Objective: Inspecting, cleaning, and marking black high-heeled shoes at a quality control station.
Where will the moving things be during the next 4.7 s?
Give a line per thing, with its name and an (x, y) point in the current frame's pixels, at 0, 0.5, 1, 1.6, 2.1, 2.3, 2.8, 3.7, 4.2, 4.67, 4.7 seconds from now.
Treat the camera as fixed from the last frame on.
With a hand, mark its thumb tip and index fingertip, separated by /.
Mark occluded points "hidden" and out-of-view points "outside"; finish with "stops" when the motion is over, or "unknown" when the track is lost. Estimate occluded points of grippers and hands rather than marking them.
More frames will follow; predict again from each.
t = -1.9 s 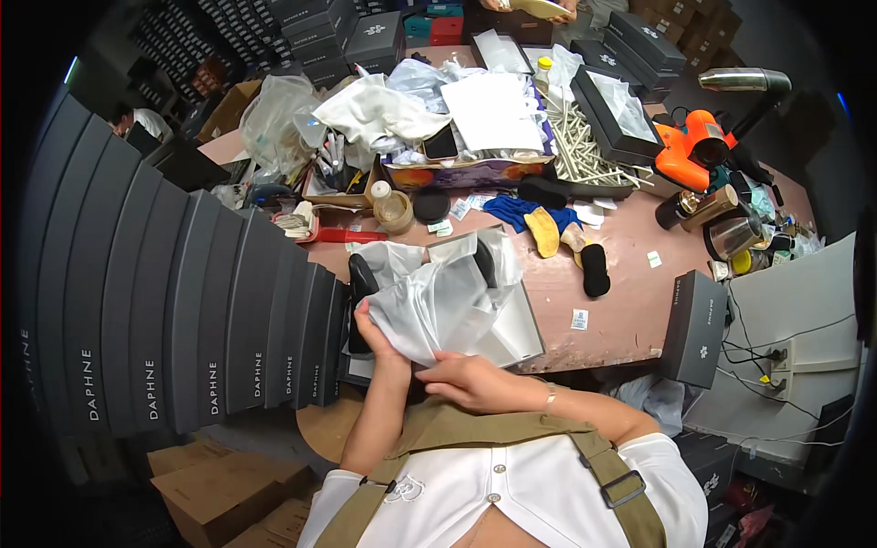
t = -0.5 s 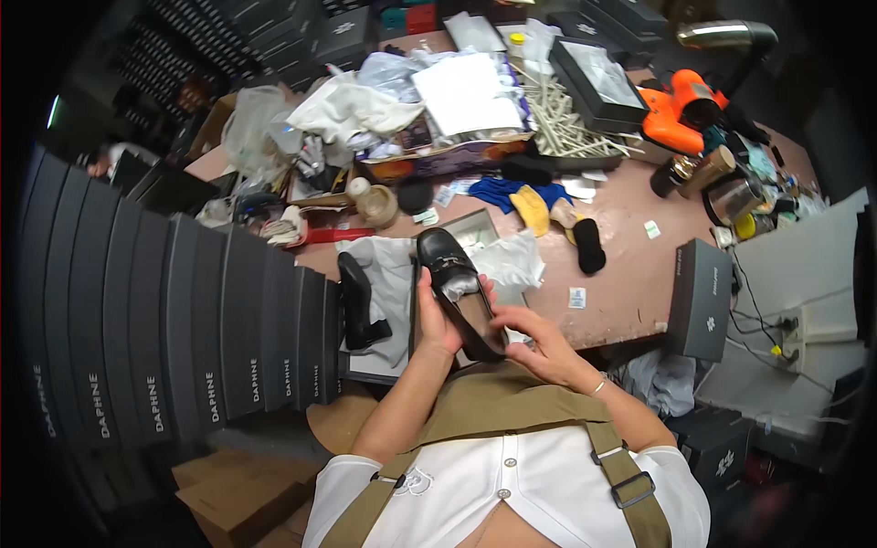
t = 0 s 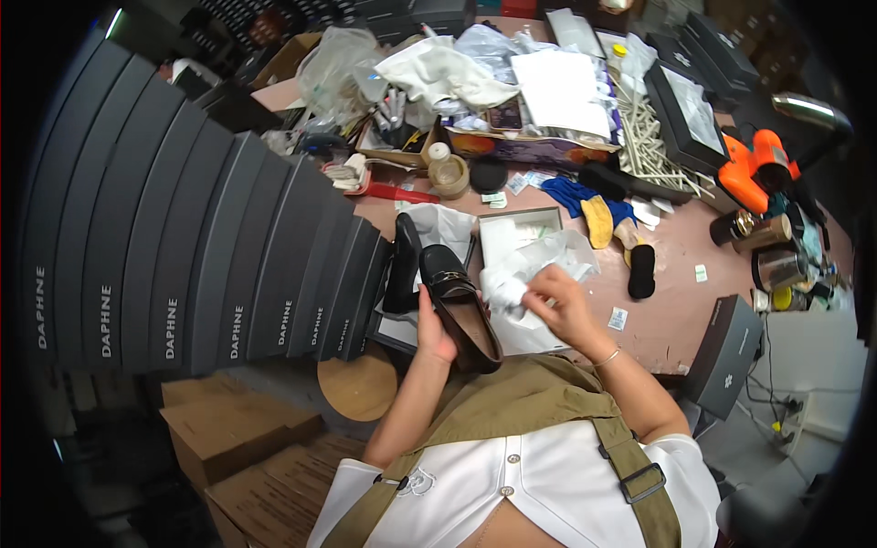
black heeled loafer with metal buckle: (458, 304) (482, 320) (451, 302) (445, 279) (441, 298) (458, 312) (525, 344) (532, 401) (560, 384) stops
crumpled tissue paper ball: (504, 288) hidden hidden hidden (527, 254) stops
white molded toe insert: hidden hidden (454, 296) (500, 288) (538, 280) stops
left hand: (417, 287)/(468, 283) (436, 292)/(479, 283) (411, 285)/(453, 277) (401, 267)/(437, 257) (433, 278)/(448, 242) (473, 274)/(483, 252) (492, 400)/(484, 351) (510, 457)/(511, 411) (529, 475)/(523, 461) (519, 474)/(522, 443) (519, 477)/(521, 450)
right hand: (521, 297)/(527, 295) (482, 312)/(480, 304) (511, 304)/(513, 298) (516, 283)/(519, 271) (494, 271)/(455, 256) (509, 288)/(496, 275) (545, 344)/(494, 329) (580, 407)/(510, 365) (567, 426)/(515, 415) (581, 388)/(512, 384) (583, 393)/(513, 389)

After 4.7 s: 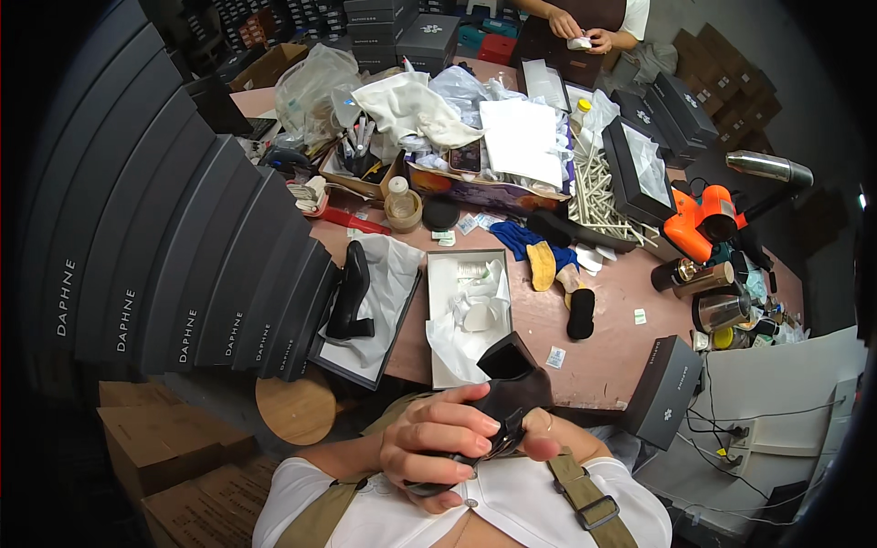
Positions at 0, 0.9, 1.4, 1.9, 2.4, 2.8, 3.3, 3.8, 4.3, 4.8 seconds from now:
black heeled loafer with metal buckle: (506, 407) (399, 359) (421, 351) (422, 351) (411, 353) (424, 341) (431, 331) (400, 324) (435, 323) (466, 309)
crumpled tissue paper ball: (467, 293) (467, 293) (467, 293) (467, 293) (458, 321) hidden hidden hidden hidden hidden
white molded toe insert: (478, 316) (475, 315) (424, 348) hidden hidden hidden hidden hidden hidden hidden
left hand: (470, 491)/(471, 464) (373, 290)/(396, 297) (387, 325)/(423, 324) (390, 323)/(427, 325) (380, 326)/(420, 329) (416, 335)/(427, 327) (436, 339)/(437, 321) (397, 315)/(423, 307) (411, 306)/(447, 316) (473, 323)/(467, 304)
right hand: (526, 416)/(459, 414) (479, 336)/(475, 314) (451, 367)/(446, 356) (435, 357)/(429, 352) (462, 344)/(452, 309) (446, 374)/(437, 357) (433, 328)/(446, 272) (463, 376)/(458, 317) (470, 389)/(462, 351) (576, 316)/(590, 305)

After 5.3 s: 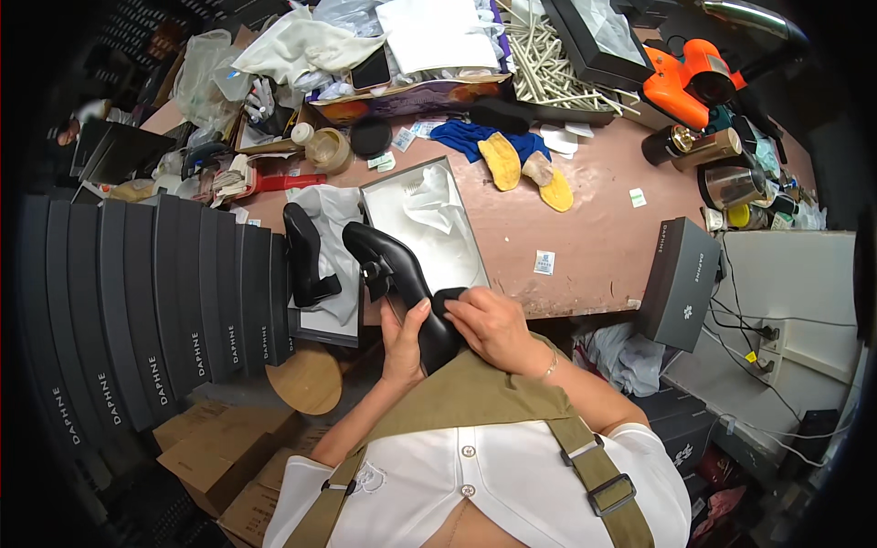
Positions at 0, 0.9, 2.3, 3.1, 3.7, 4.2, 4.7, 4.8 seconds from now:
black heeled loafer with metal buckle: (404, 285) (386, 289) (356, 271) (347, 269) (371, 286) (389, 296) (395, 292) (397, 293)
black oval polishing sponge: (449, 303) (516, 233) hidden (500, 238) stops
small white cleaning cloth: hidden hidden (349, 56) (335, 72) (470, 219) (529, 231) (513, 243) (515, 258)
left hand: (422, 300)/(407, 276) (395, 298)/(391, 274) (371, 281)/(364, 263) (363, 277)/(351, 266) (369, 296)/(378, 279) (390, 304)/(396, 291) (400, 305)/(400, 286) (400, 304)/(401, 286)
right hand: (454, 323)/(450, 310) (512, 235)/(522, 215) (457, 220)/(451, 214) (333, 66)/(333, 50) (485, 166)/(475, 160) (571, 222)/(573, 211) (508, 228)/(508, 225) (511, 246)/(509, 246)

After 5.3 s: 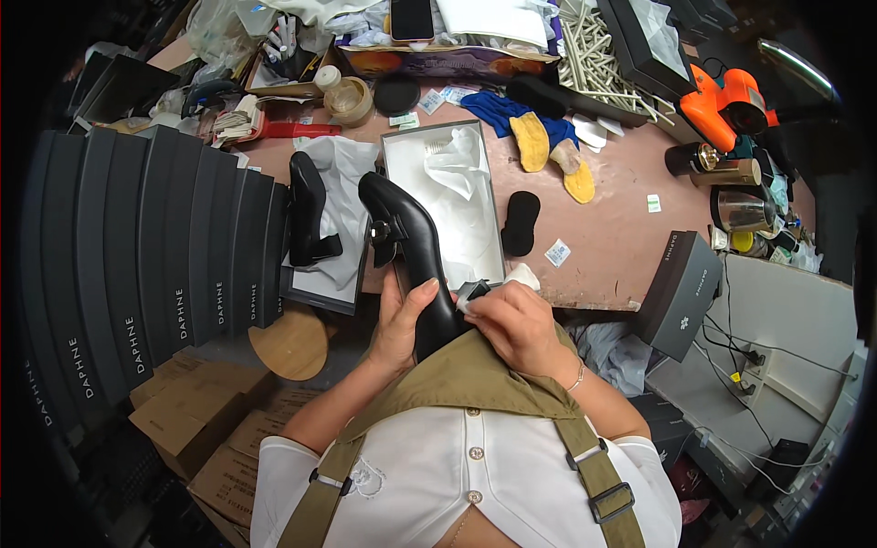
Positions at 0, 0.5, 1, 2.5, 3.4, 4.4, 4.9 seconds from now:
black heeled loafer with metal buckle: (419, 260) (414, 268) (406, 263) (399, 265) (399, 278) (394, 277) (387, 274)
small white cleaning cloth: (510, 282) (496, 303) (498, 278) (496, 277) (483, 315) (494, 300) (506, 277)
left hand: (431, 281)/(424, 250) (424, 285)/(416, 259) (418, 284)/(419, 260) (383, 301)/(437, 268) (409, 290)/(412, 270) (411, 293)/(403, 271) (405, 293)/(395, 264)
right hand: (474, 321)/(471, 305) (478, 342)/(456, 319) (510, 273)/(493, 254) (527, 258)/(522, 249) (472, 345)/(453, 327) (471, 342)/(448, 318) (499, 303)/(481, 279)

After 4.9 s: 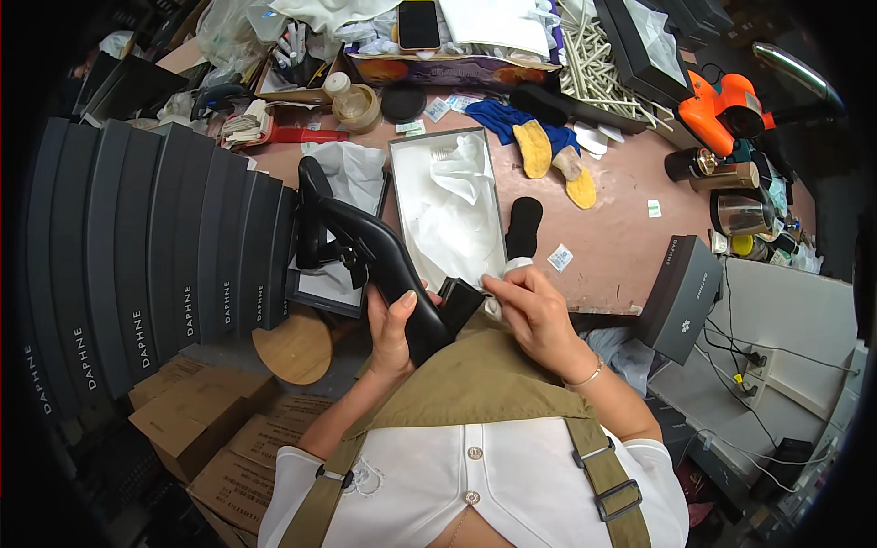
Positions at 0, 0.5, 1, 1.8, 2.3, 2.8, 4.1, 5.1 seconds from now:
black heeled loafer with metal buckle: (395, 274) (399, 276) (405, 278) (395, 274) (388, 268) (392, 270) (360, 219) (341, 225)
small white cleaning cloth: (510, 278) (492, 296) (496, 296) (481, 307) (472, 314) (448, 285) (422, 123) (433, 97)
clear plastic bottle with white cap: (345, 96) (345, 96) (345, 96) (345, 96) (345, 96) (345, 96) (345, 96) (396, 70)
left hand: (412, 292)/(402, 265) (414, 291)/(408, 271) (417, 294)/(416, 271) (407, 291)/(403, 270) (400, 283)/(399, 263) (406, 285)/(399, 265) (369, 227)/(373, 216) (340, 228)/(354, 219)
right hand: (504, 303)/(486, 279) (481, 343)/(456, 323) (482, 344)/(458, 324) (467, 322)/(445, 303) (485, 318)/(467, 300) (465, 303)/(440, 281) (420, 109)/(404, 96) (439, 53)/(456, 46)

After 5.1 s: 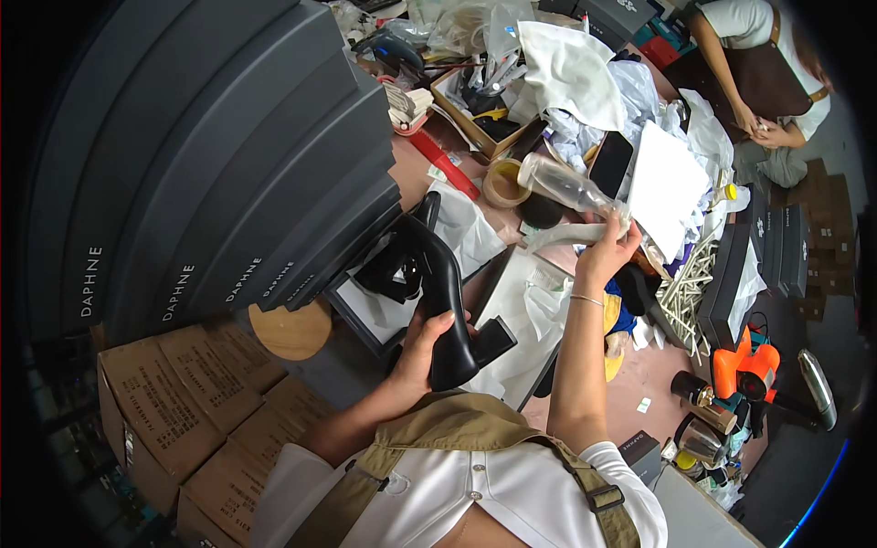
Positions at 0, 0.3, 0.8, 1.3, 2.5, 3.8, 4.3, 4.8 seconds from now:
black heeled loafer with metal buckle: (444, 301) (439, 310) (445, 331) (456, 350) (474, 376) (478, 363) (467, 358) (472, 337)
small white cleaning cloth: (575, 234) (529, 181) (523, 403) (487, 398) (550, 411) (433, 398) (447, 406) (440, 404)
clear plastic bottle with white cap: (569, 189) (517, 180) stops
left hand: (448, 313)/(453, 298) (445, 322)/(451, 311) (457, 350)/(453, 321) (463, 368)/(460, 334) (463, 351)/(526, 378) (438, 364)/(494, 372) (434, 357)/(488, 342) (447, 326)/(490, 339)
right hand: (610, 208)/(624, 209) (522, 195)/(531, 168) (522, 406)/(523, 391) (490, 425)/(484, 404) (564, 406)/(571, 385) (440, 441)/(431, 413) (450, 439)/(446, 414) (446, 435)/(438, 410)

